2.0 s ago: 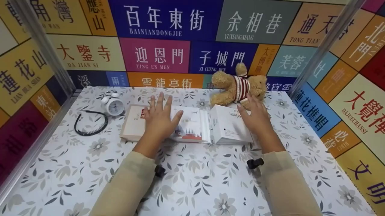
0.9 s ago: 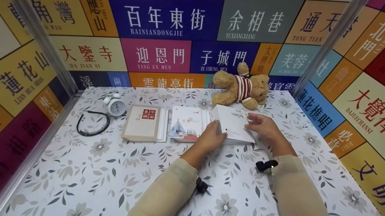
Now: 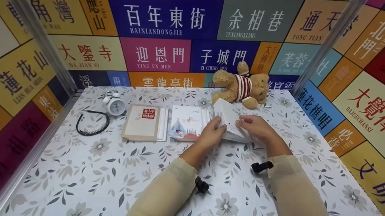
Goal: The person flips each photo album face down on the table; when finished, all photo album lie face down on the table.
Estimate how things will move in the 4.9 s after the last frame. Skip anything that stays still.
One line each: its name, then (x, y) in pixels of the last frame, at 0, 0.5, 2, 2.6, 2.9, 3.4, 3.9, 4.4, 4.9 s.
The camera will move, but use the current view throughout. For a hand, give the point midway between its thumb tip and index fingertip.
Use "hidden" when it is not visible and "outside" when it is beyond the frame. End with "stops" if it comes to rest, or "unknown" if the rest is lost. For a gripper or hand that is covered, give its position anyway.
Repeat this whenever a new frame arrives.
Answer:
white photo album: (232, 121) (229, 118) (239, 123) stops
left hand: (227, 118) (225, 113) (232, 127) (215, 110) (194, 105) (173, 105) (178, 116) (179, 119) (181, 106)
right hand: (241, 116) (239, 105) (256, 113) (252, 104) (229, 107) (207, 109) (204, 119) (203, 125) (197, 120)

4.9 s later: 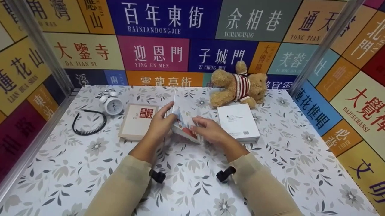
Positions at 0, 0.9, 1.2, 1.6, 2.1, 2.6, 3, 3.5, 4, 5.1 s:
left hand: (179, 105) (190, 107) (189, 108) (189, 108) (192, 119) (188, 125) (189, 126) (186, 124) (169, 108) (133, 113)
right hand: (195, 120) (201, 102) (200, 105) (199, 106) (205, 110) (206, 115) (207, 119) (206, 118) (189, 111) (159, 119)

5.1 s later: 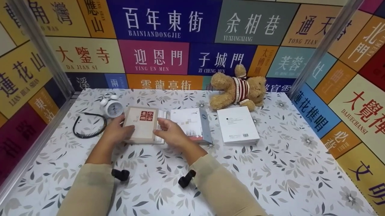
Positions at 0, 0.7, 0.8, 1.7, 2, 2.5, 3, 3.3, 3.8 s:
beige photo album with red seal: (143, 125) (143, 120) (141, 118) (155, 117) (155, 118) (154, 119) (151, 121) (148, 121) (146, 124)
left hand: (133, 116) (134, 111) (135, 107) (156, 106) (157, 108) (155, 110) (151, 115) (151, 119) (148, 123)
right hand: (160, 121) (155, 125) (154, 125) (164, 105) (163, 107) (165, 110) (163, 114) (159, 120) (159, 123)

